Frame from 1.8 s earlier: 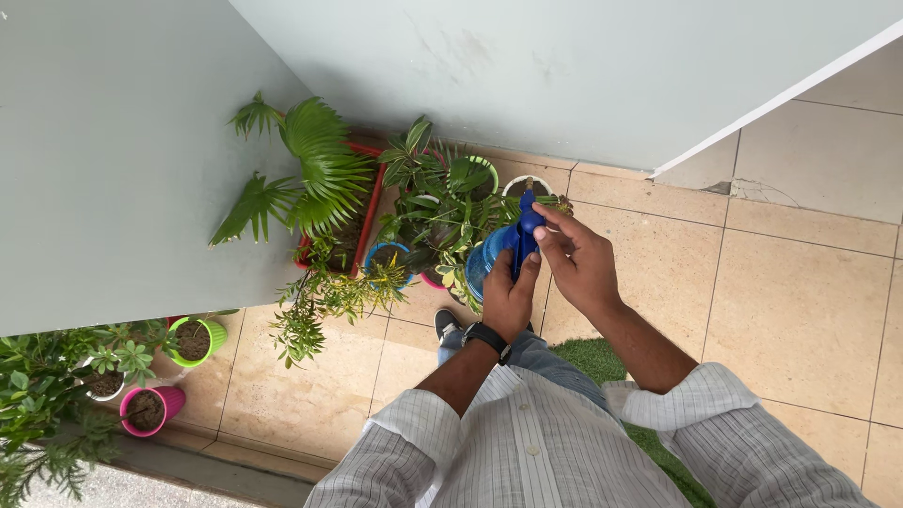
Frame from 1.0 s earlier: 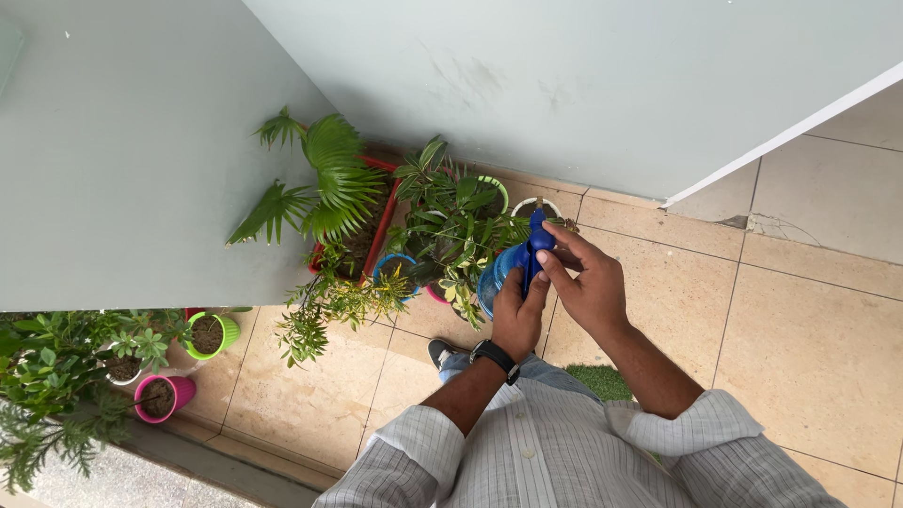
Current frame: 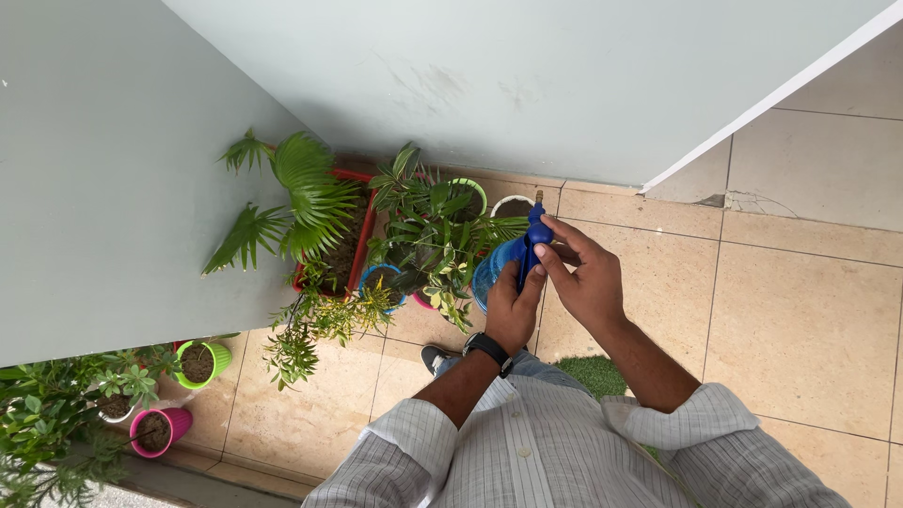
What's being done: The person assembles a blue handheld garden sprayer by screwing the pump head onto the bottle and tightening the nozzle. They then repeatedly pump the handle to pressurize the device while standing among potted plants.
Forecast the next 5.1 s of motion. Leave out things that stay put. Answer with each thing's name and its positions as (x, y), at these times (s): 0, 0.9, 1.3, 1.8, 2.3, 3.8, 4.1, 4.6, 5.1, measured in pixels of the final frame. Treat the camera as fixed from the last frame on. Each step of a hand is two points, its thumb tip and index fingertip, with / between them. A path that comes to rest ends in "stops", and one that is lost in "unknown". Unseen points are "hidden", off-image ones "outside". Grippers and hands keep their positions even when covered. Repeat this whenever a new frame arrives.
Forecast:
blue handheld pump sprayer: (516, 257) (491, 282) (459, 295) (430, 306) (392, 313) (296, 329) (290, 327) (264, 329) (241, 330)
left hand: (539, 267)/(531, 283) (517, 289)/(512, 305) (485, 301)/(484, 315) (457, 311)/(459, 325) (420, 321)/(422, 331) (329, 325)/(340, 335) (321, 326)/(333, 335) (297, 328)/(312, 335) (277, 329)/(294, 336)
right hand: (538, 250)/(544, 216) (511, 272)/(511, 241) (475, 285)/(470, 254) (444, 297)/(440, 265) (403, 307)/(403, 275) (294, 318)/(285, 289) (286, 320)/(277, 291) (257, 325)/(247, 294) (227, 328)/(215, 298)

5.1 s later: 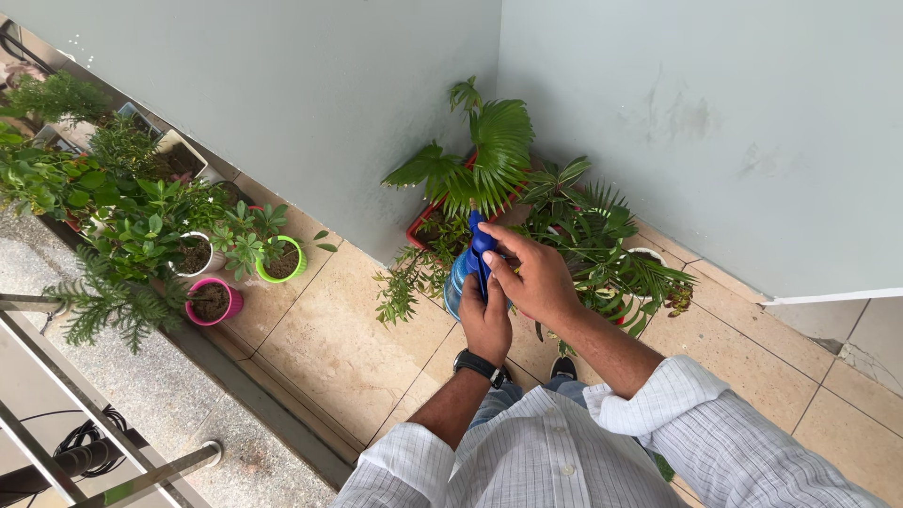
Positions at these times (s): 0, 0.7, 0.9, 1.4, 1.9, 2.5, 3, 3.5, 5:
blue handheld pump sprayer: (473, 262) (461, 252) (457, 248) (448, 240) (465, 211) (470, 186) (474, 173) (490, 162) (608, 221)
left hand: (492, 275)/(495, 288) (478, 263)/(483, 276) (471, 260)/(478, 270) (454, 247)/(463, 258) (472, 225)/(476, 240) (478, 202)/(480, 218) (482, 185)/(483, 203) (499, 172)/(497, 191) (615, 233)/(606, 248)
right hand: (486, 257)/(484, 225) (475, 245)/(465, 212) (471, 242)/(460, 210) (461, 231)/(444, 199) (481, 206)/(468, 172) (487, 181)/(478, 146) (492, 163)/(484, 128) (515, 156)/(508, 114) (642, 220)/(642, 185)

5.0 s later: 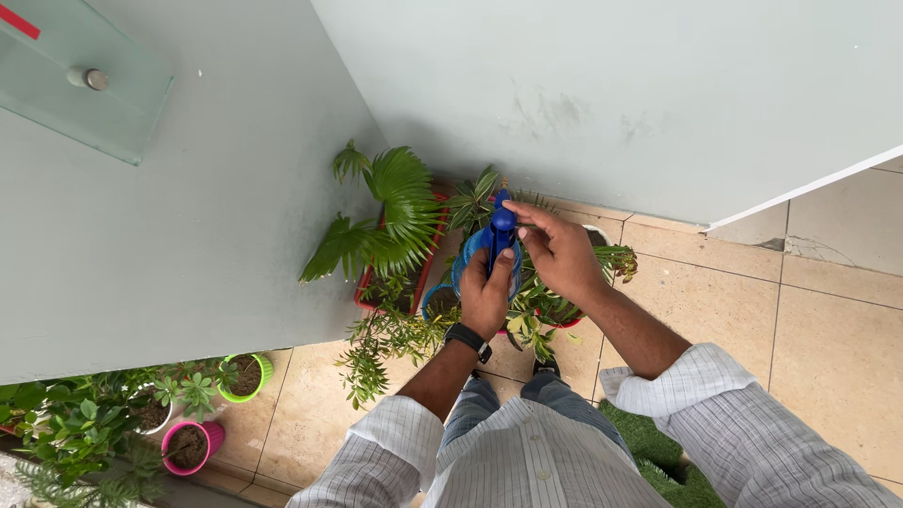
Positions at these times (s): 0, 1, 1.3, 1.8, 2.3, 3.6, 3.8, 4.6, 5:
blue handheld pump sprayer: (494, 243) (606, 241) (612, 230) (564, 211) (464, 231) (353, 300) (358, 309) (410, 335) (436, 337)
left hand: (507, 250)/(507, 264) (618, 253)/(611, 268) (623, 241)/(617, 258) (574, 217)/(572, 234) (474, 236)/(479, 248) (363, 306)/(376, 314) (371, 315)/(383, 324) (425, 343)/(429, 357) (453, 345)/(452, 360)
right hand: (520, 233)/(506, 203) (636, 236)/(627, 205) (639, 223)/(633, 195) (592, 199)/(581, 170) (482, 218)/(463, 190) (361, 290)/(338, 266) (367, 300)/(345, 276) (430, 330)/(415, 301) (461, 333)/(451, 305)

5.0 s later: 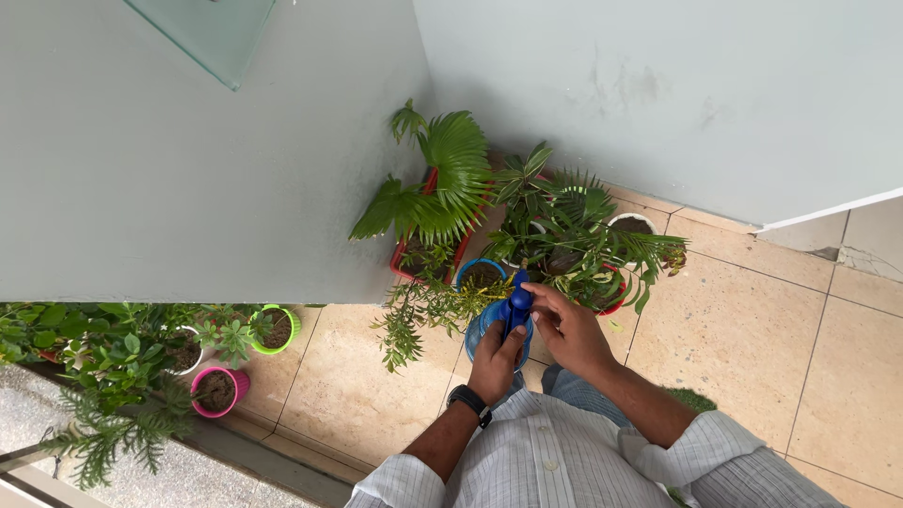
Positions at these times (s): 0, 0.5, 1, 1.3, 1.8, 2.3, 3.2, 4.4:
blue handheld pump sprayer: (505, 317) (542, 302) (618, 267) (661, 241) (691, 217) (696, 208) (709, 201) (750, 206)
left hand: (521, 327)/(517, 342) (561, 313)/(554, 325) (640, 283)/(630, 294) (681, 255)/(667, 268) (722, 225)/(706, 238) (747, 230)/(718, 229) (715, 288)/(740, 236) (765, 314)/(768, 245)
right hand: (535, 315)/(526, 285) (576, 306)/(573, 272) (661, 275)/(665, 240) (701, 256)/(716, 214) (734, 221)/(694, 247) (741, 208)/(708, 219) (739, 188)/(711, 221) (803, 184)/(758, 217)

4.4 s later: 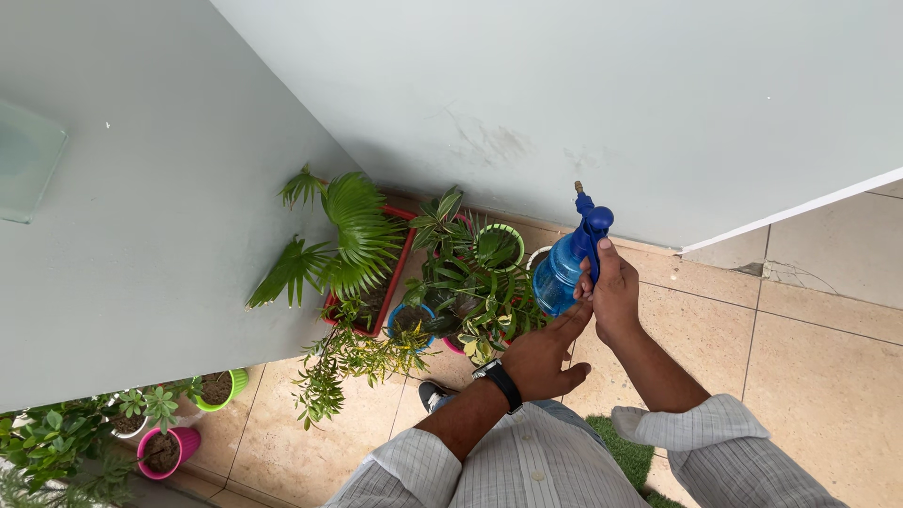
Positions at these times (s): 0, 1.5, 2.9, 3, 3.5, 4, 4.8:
blue handheld pump sprayer: (571, 261) (557, 251) (569, 264) (568, 266) (545, 280) (505, 310) (466, 351)
left hand: (585, 371)/(587, 300) (580, 360)/(576, 286) (589, 377)/(589, 304) (587, 379)/(587, 306) (566, 393)/(565, 316) (520, 431)/(524, 354) (467, 476)/(477, 397)
right hand: (609, 239)/(584, 269) (595, 224)/(573, 255) (609, 239)/(587, 271) (607, 241)/(585, 273) (583, 255)/(563, 285) (544, 288)/(526, 317) (504, 334)/(487, 357)

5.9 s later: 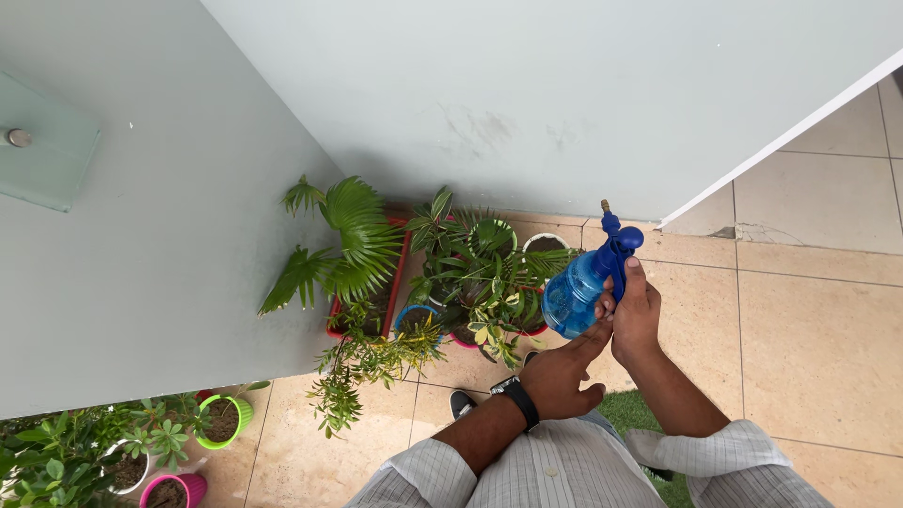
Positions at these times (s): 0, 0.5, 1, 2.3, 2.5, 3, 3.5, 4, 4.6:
blue handheld pump sprayer: (587, 281) (618, 252) (610, 230) (568, 212) (559, 213) (526, 215) (486, 219) (436, 233) (381, 260)
left hand: (600, 395)/(608, 319) (646, 355)/(644, 283) (642, 333)/(636, 262) (614, 314)/(594, 244) (605, 316)/(584, 243) (581, 316)/(552, 246) (548, 317)/(512, 246) (502, 329)/(462, 260) (460, 347)/(419, 295)
right hand: (636, 259)/(609, 288) (664, 228)/(639, 259) (654, 205)/(630, 237) (598, 183)/(585, 218) (587, 183)/(576, 219) (552, 184)/(544, 219) (510, 188)/(505, 222) (455, 201)/(455, 236) (394, 232)/(399, 266)

